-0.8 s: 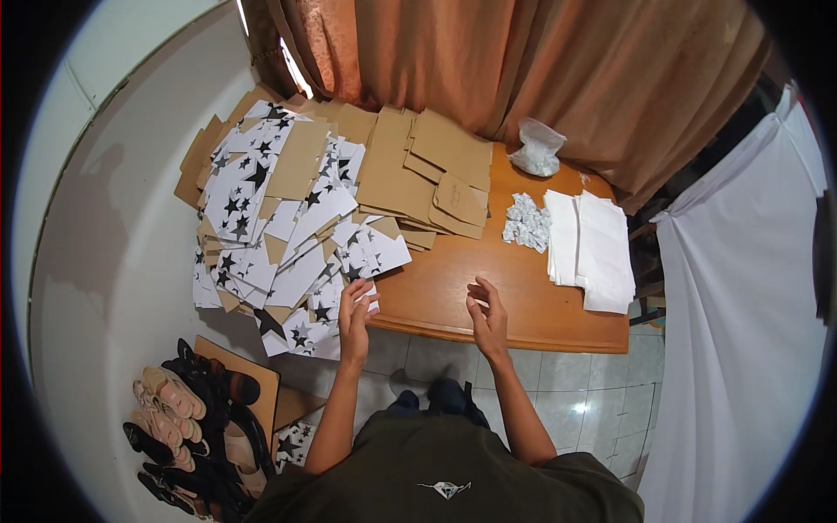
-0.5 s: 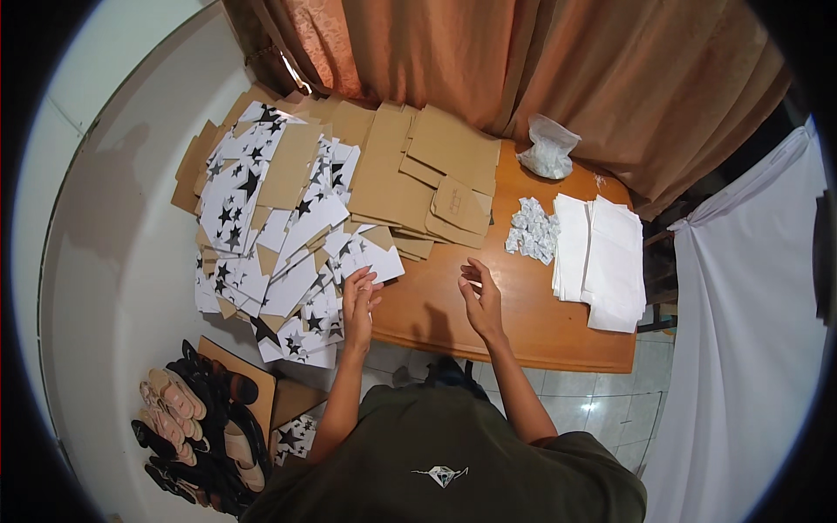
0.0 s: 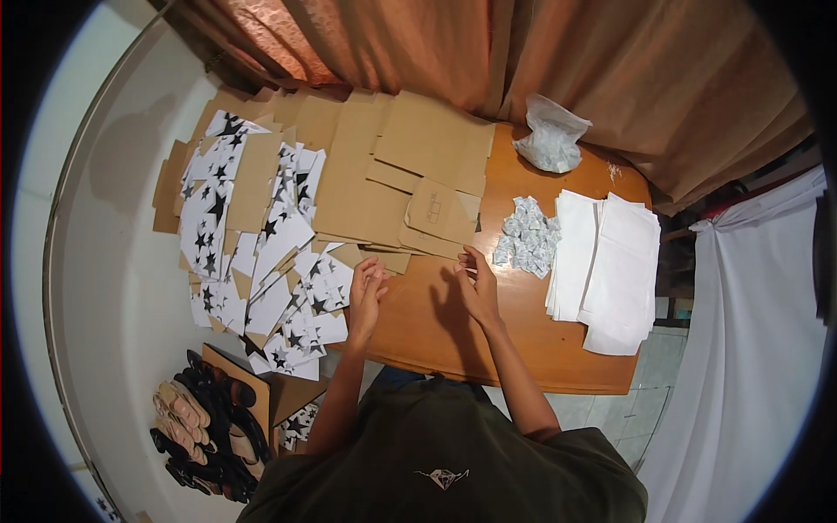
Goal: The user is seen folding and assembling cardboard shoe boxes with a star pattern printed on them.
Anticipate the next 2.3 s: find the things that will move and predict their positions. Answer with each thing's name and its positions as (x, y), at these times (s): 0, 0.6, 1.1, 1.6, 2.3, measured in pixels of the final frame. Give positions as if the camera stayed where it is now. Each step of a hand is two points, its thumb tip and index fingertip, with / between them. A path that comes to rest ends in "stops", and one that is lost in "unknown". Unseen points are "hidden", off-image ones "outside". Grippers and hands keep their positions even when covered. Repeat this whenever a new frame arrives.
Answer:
brown cardboard shoe box blank: (435, 157) (434, 155) (436, 156) (454, 185) (459, 207)
left hand: (376, 269)/(377, 258) (422, 222)/(411, 209) (416, 226)/(410, 205) (424, 222)/(423, 212) (448, 226)/(450, 217)
right hand: (458, 265)/(466, 247) (459, 225)/(470, 209) (467, 223)/(475, 208) (475, 244)/(496, 226) (494, 227)/(510, 209)

